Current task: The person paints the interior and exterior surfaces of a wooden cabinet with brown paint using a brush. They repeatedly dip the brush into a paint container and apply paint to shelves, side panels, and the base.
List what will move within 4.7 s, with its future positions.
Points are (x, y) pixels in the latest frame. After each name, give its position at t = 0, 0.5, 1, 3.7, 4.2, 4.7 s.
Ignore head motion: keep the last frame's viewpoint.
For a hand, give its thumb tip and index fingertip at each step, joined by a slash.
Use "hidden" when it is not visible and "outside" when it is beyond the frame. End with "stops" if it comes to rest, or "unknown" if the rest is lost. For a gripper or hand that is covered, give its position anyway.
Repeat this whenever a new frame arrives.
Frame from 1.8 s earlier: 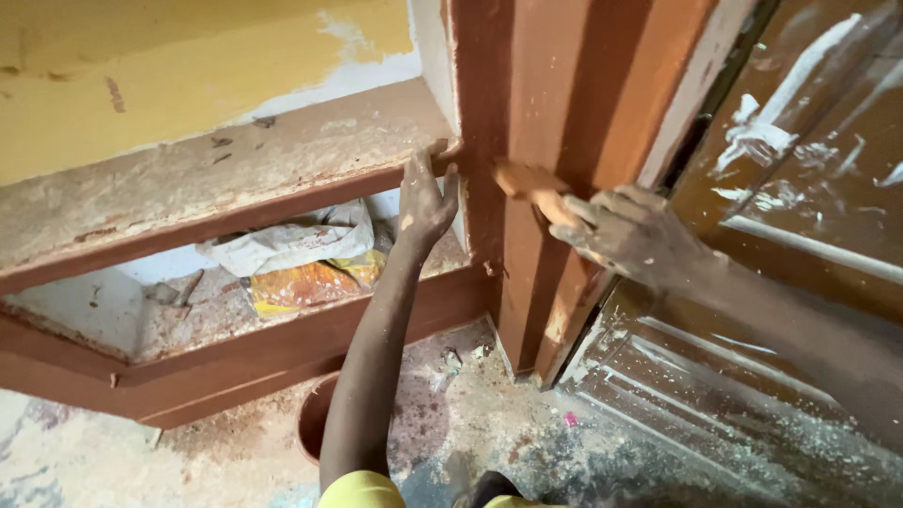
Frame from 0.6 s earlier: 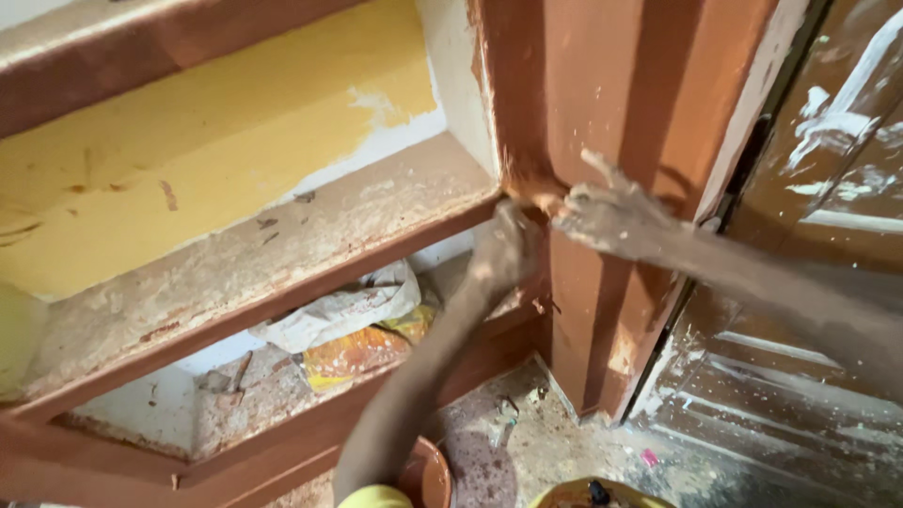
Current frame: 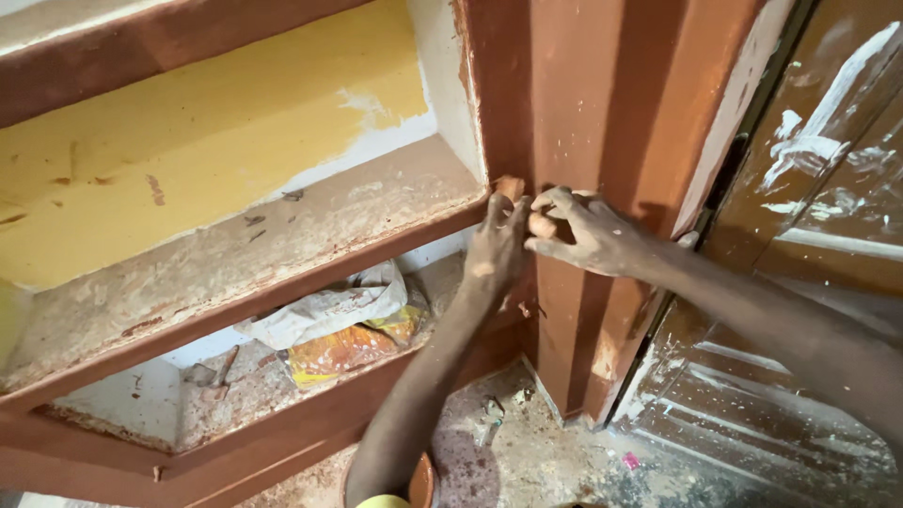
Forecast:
wide paintbrush with wooden handle: (519, 202) (496, 63) (529, 170) (512, 151) (511, 143) (510, 27)
left hand: (512, 243)/(526, 195) (486, 135)/(523, 96) (536, 182)/(544, 167) (488, 179)/(511, 154) (504, 196)/(527, 167) (507, 30)/(520, 9)
right hand: (532, 246)/(538, 206) (623, 119)/(607, 74) (629, 116)/(628, 66) (637, 93)/(655, 73) (640, 83)/(660, 64) (635, 90)/(654, 74)

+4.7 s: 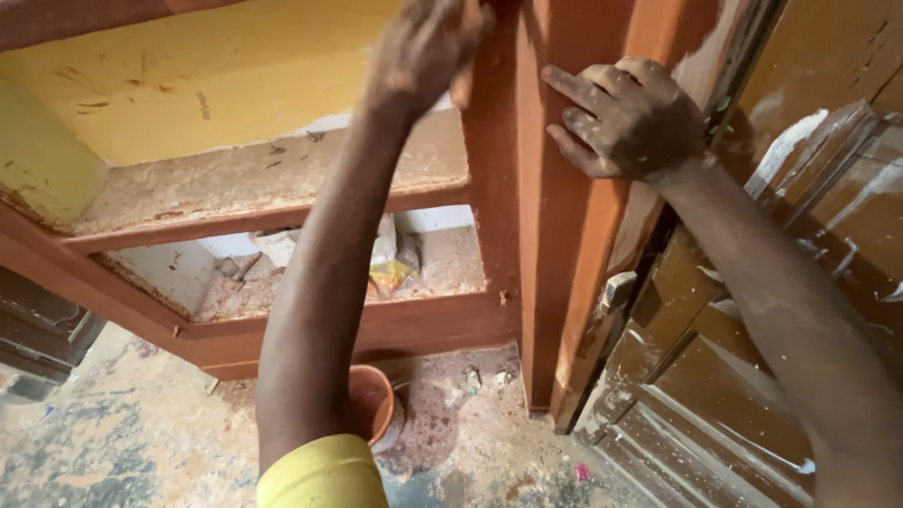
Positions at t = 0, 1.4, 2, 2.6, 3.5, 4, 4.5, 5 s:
wide paintbrush with wooden handle: (468, 28) (499, 230) (481, 14) (432, 89) (379, 13) (341, 24) (387, 2) (355, 1)
left hand: (467, 30)/(479, 12) (488, 236)/(505, 221) (472, 80)/(507, 40) (426, 159)/(445, 97) outside outside (302, 8)/outside outside
right hand: (556, 127)/(586, 114) (561, 114)/(595, 112) (568, 117)/(595, 111) (455, 206)/(484, 97) (377, 45)/outside (357, 52)/(374, 15) (381, 23)/outside (365, 48)/(392, 13)

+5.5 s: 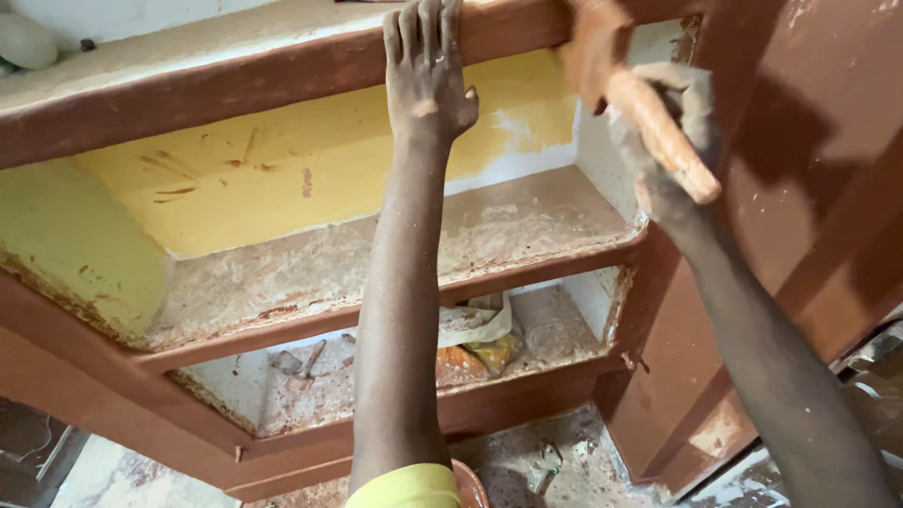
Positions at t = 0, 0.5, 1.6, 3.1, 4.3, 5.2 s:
wide paintbrush with wooden handle: (618, 82) (758, 48) (614, 75) (657, 57) (547, 112) (535, 107)
left hand: (466, 88)/outside (472, 88)/outside (462, 90)/outside (452, 100)/outside (305, 129)/(262, 38) (303, 135)/(251, 41)
right hand: (614, 123)/(645, 91) (729, 83)/(765, 63) (631, 104)/(644, 68) (674, 90)/(687, 56) (512, 118)/(516, 108) (522, 120)/(531, 112)

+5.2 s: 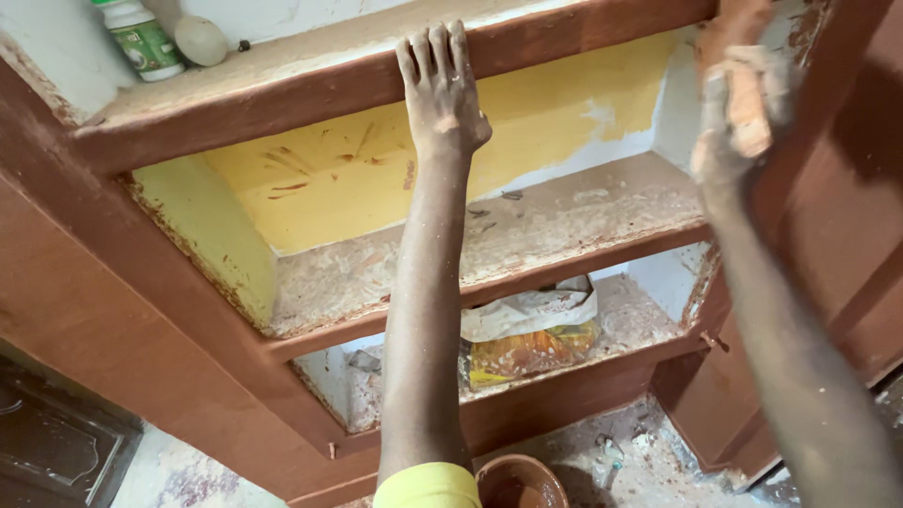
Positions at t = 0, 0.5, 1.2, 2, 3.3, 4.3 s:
wide paintbrush with wooden handle: (738, 54) (659, 51) (634, 70) (862, 11) outside (512, 98)
left hand: (468, 107)/(447, 16) (468, 110)/(450, 18) (471, 103)/(451, 18) (585, 62)/outside (564, 83)/(556, 0) (326, 103)/(322, 42)
right hand: (718, 68)/(733, 58) (682, 77)/(688, 54) (651, 101)/(652, 71) (880, 33)/(884, 14) outside (507, 127)/(515, 102)

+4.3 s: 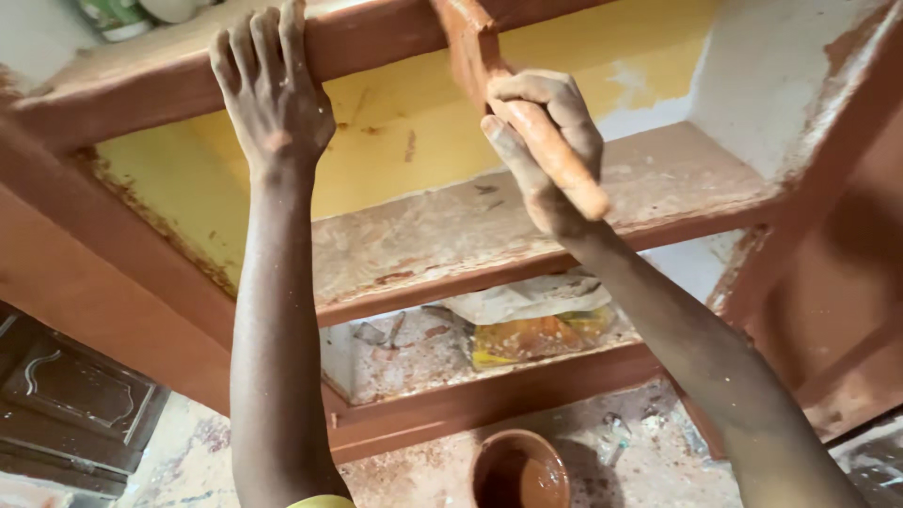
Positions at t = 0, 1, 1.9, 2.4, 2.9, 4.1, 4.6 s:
wide paintbrush with wooden handle: (501, 87) (522, 109) (590, 91) (569, 83) (349, 146) (84, 206) (318, 142)
left hand: (298, 78)/(285, 4) (337, 102)/(293, 30) (341, 108)/(281, 29) (336, 120)/(284, 35) (227, 126)/(199, 57) (149, 173)/(18, 121) (127, 173)/(30, 119)
right hand: (494, 123)/(505, 93) (505, 132)/(518, 103) (591, 105)/(626, 64) (548, 102)/(574, 86) (314, 143)/(330, 135) (93, 227)/(103, 201) (307, 147)/(315, 123)

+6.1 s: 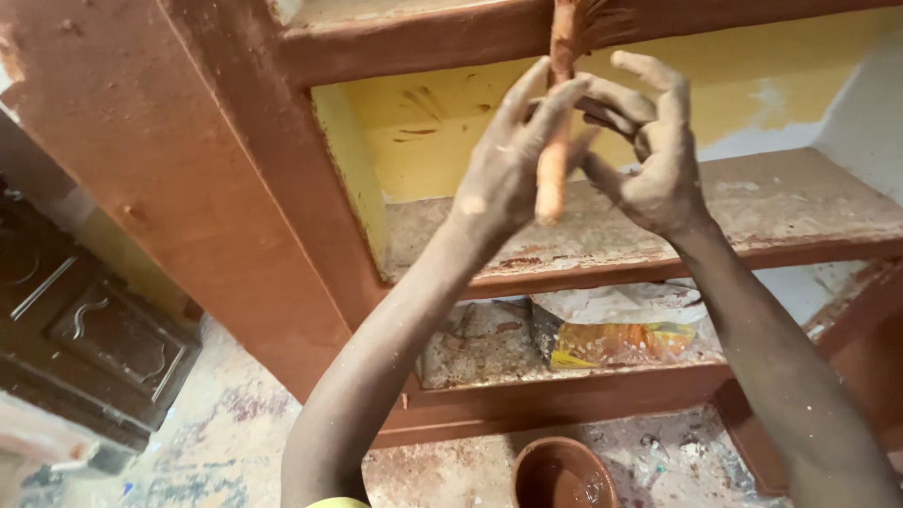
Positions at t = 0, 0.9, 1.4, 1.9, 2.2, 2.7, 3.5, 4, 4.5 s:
wide paintbrush with wooden handle: (560, 87) (498, 145) (489, 340) (516, 343) (476, 349) (550, 368) (515, 364) (383, 349) (383, 360)
left hand: (586, 145)/(596, 74) (485, 186)/(482, 144) (507, 381)/(495, 354) (412, 387)/(382, 343) (394, 319)/(384, 288) (424, 317)/(421, 280) (363, 306)/(360, 271) (318, 303)/(309, 269) (299, 314)/(285, 278)

